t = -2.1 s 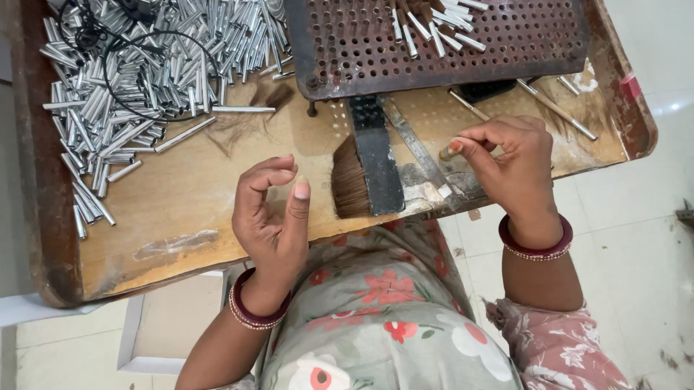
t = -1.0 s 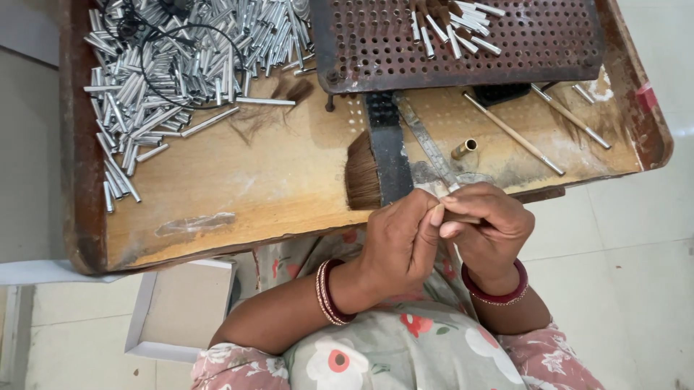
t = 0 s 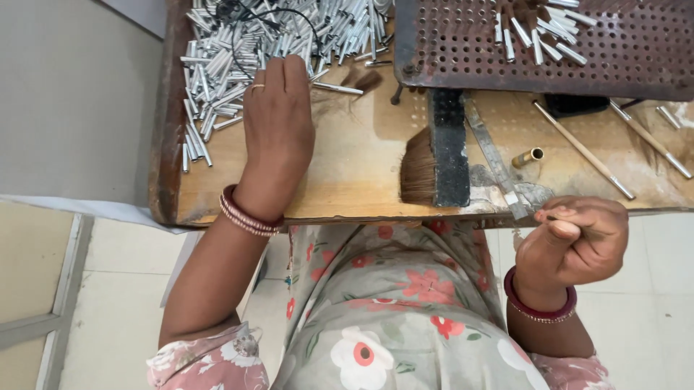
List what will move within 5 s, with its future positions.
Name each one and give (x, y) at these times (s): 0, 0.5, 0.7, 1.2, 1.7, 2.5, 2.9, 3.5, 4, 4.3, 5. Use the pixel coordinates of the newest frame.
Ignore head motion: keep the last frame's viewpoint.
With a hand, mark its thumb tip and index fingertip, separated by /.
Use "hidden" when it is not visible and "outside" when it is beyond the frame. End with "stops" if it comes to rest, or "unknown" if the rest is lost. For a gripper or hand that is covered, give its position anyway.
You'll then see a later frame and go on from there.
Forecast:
wooden rod with metal tips: (583, 149) (583, 149) (583, 149) (583, 149) (583, 149) (583, 149) (583, 149) (583, 149) (515, 244) (485, 231) (587, 160)
silver metal ferrule: (384, 176) (485, 247) (493, 240) (488, 239) (484, 245) (478, 242) (488, 252) (470, 222) (418, 190) (423, 195) (466, 235)
small tuft of brown bristles: (553, 219) (521, 237) (511, 232) (503, 244) hidden hidden hidden hidden hidden hidden (458, 230)
left hand: (296, 95)/(301, 79) (480, 250)/(482, 251) (483, 248)/(488, 233) (470, 239)/(474, 228) (462, 242)/(469, 232) (469, 247)/(469, 235) (475, 256)/(478, 243) (466, 230)/(470, 220) (416, 198)/(419, 189) (423, 204)/(425, 195) (470, 247)/(464, 237)
right hand: (563, 225)/(567, 214) (538, 238)/(531, 230) (526, 232)/(522, 223) (515, 244)/(508, 238) (490, 255)/(504, 242) (497, 327)/(515, 220) (485, 253)/(500, 243) (501, 232)/(507, 217) (519, 246)/(532, 240) (498, 236)/(510, 234) (471, 259)/(483, 223)

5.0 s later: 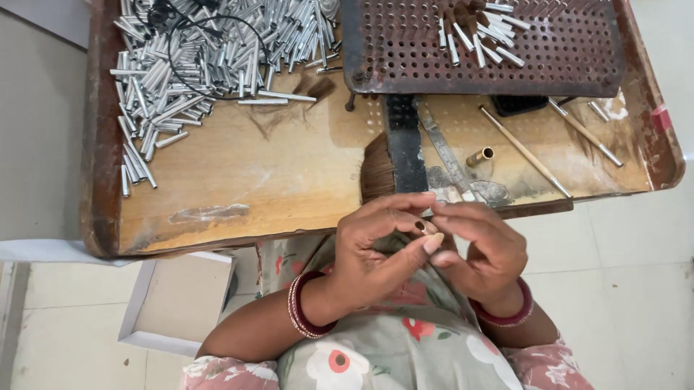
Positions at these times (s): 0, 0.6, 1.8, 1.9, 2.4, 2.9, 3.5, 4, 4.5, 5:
silver metal ferrule: (427, 230) (432, 244) (462, 243) (492, 237) (486, 225) (461, 245) hidden hidden hidden hidden
small tuft of brown bristles: (420, 225) hidden (456, 230) (491, 219) (478, 210) (455, 234) hidden hidden hidden hidden
left hand: (432, 241)/(425, 232) (421, 230)/(426, 228) (453, 251)/(455, 255) (457, 260)/(457, 235) (458, 265)/(449, 244) (467, 250)/(471, 249) (372, 185)/(360, 142) (424, 243)/(385, 160) (362, 215)/(352, 182) (381, 219)/(379, 209)
right hand: (435, 252)/(443, 215) (436, 253)/(443, 239) (454, 261)/(471, 254) (485, 250)/(497, 239) (496, 235)/(494, 223) (464, 261)/(480, 255) unknown

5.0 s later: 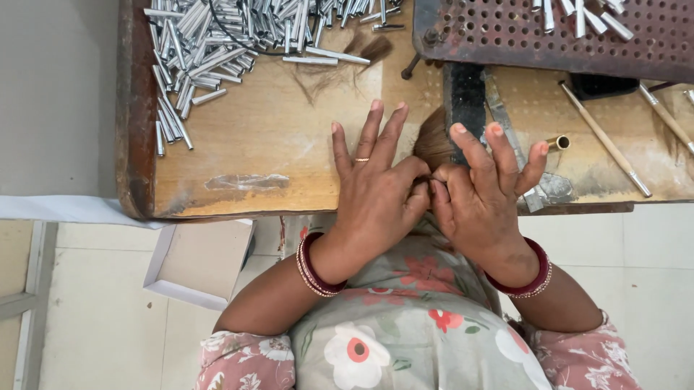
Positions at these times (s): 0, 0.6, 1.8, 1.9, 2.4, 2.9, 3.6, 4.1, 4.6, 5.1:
short brass tube: (555, 144) (555, 144) (555, 144) (555, 144) (555, 144) (579, 147) (571, 138) (567, 135) (586, 133) (586, 133)
small tuft of brown bristles: (429, 177) (485, 204) (570, 138) (575, 134) hidden hidden hidden hidden (566, 179) (551, 206)
left hand: (421, 187)/(420, 177) (487, 204)/(475, 210) (530, 153)/(586, 84) (528, 149)/(589, 80) (519, 164)/(543, 94) (417, 141)/(410, 136) (415, 144)/(407, 135) (413, 140)/(405, 129) (529, 178)/(526, 155) (539, 193)/(528, 203)
right hand: (438, 176)/(448, 179) (483, 212)/(495, 208) (571, 138)/(578, 136) (563, 147)/(586, 125) (530, 165)/(592, 115) (542, 145)/(568, 136) (532, 144)/(556, 137) (555, 125)/(566, 129) (609, 186)/(589, 176) (530, 218)/(540, 186)

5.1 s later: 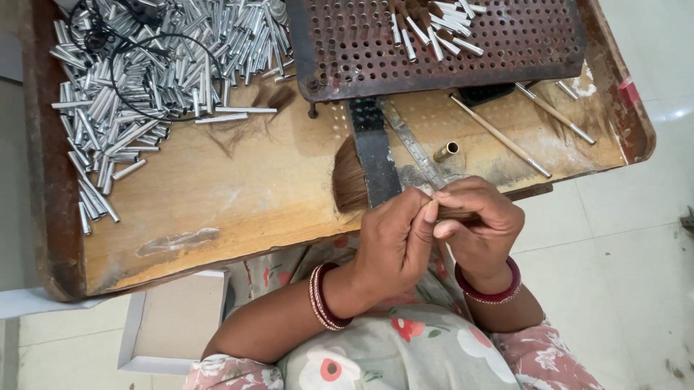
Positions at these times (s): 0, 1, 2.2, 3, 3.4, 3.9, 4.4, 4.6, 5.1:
wooden rod with metal tips: (500, 136) (500, 136) (500, 136) (500, 136) (500, 136) (491, 147) (411, 219) (415, 208) (524, 118)
silver metal ferrule: hidden hidden (422, 227) (415, 232) (412, 234) (351, 195) (346, 192) (351, 195) (411, 238)
small tuft of brown bristles: (451, 213) (471, 194) hidden hidden hidden hidden hidden (331, 190) (400, 234)
left hand: (433, 205)/(431, 214) (231, 85)/(219, 72) (402, 229)/(407, 216) (403, 236)/(399, 226) (405, 243)/(403, 230) (353, 204)/(352, 193) (349, 199)/(350, 190) (354, 202)/(354, 198) (412, 249)/(412, 231)
right hand: (438, 227)/(443, 196) (479, 197)/(484, 187) (436, 229)/(442, 219) (445, 303)/(450, 196) (425, 245)/(430, 218) (498, 160)/(510, 158) (434, 216)/(444, 212) (441, 199)/(452, 192) (412, 250)/(418, 229)

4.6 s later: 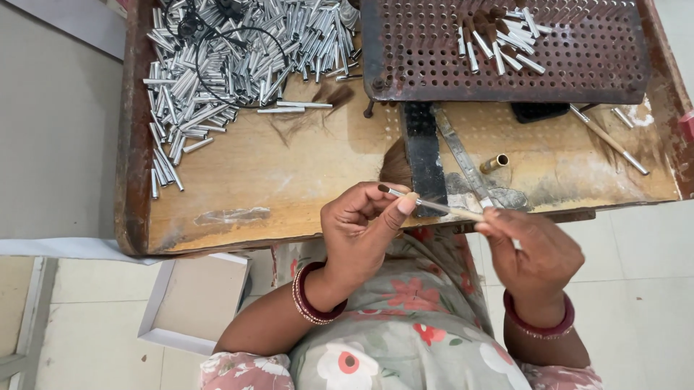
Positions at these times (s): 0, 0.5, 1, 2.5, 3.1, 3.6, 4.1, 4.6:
wooden rod with metal tips: (468, 214) (602, 152) stops
silver metal ferrule: (402, 196) (458, 244) (450, 251) (502, 234) (537, 140) hidden hidden hidden
small tuft of brown bristles: (384, 188) (447, 239) hidden (493, 218) hidden hidden hidden hidden
left hand: (405, 203)/(404, 199) (461, 253)/(462, 236) (432, 228)/(435, 233) (473, 284)/(463, 261) (419, 198)/(420, 179) (422, 226)/(405, 157) (371, 201)/(346, 152) (393, 208)/(390, 188)
right hand: (487, 213)/(499, 207) (455, 256)/(463, 238) (448, 258)/(456, 245) (511, 244)/(510, 235) (544, 151)/(550, 143) (453, 193)/(460, 180) (406, 203)/(408, 192) (402, 194)/(410, 193)

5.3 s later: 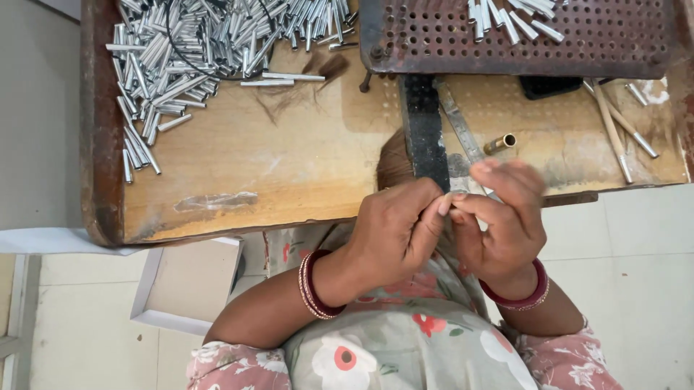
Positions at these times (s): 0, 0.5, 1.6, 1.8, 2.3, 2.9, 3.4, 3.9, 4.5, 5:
short brass tube: (499, 144) (499, 144) (513, 130) (506, 140) (513, 140) (507, 135) (521, 134) stops
small tuft of brown bristles: (449, 206) (525, 140) hidden hidden hidden hidden (509, 179) (497, 202) (479, 204) (482, 201)
left hand: (449, 202)/(438, 211) (478, 231)/(474, 196) (384, 151)/(371, 156) (382, 151)/(369, 156) (378, 149)/(369, 145) (382, 154)/(372, 148) (479, 189)/(473, 159) (481, 200)/(476, 205) (461, 197)/(457, 202) (396, 157)/(401, 149)
right hand: (454, 208)/(463, 201) (547, 139)/(544, 144) (492, 142)/(518, 120) (485, 148)/(506, 141) (485, 147)/(506, 139) (507, 127)/(519, 122) (543, 177)/(530, 175) (498, 213)/(494, 192) (464, 221)/(468, 182) (493, 198)/(496, 193)

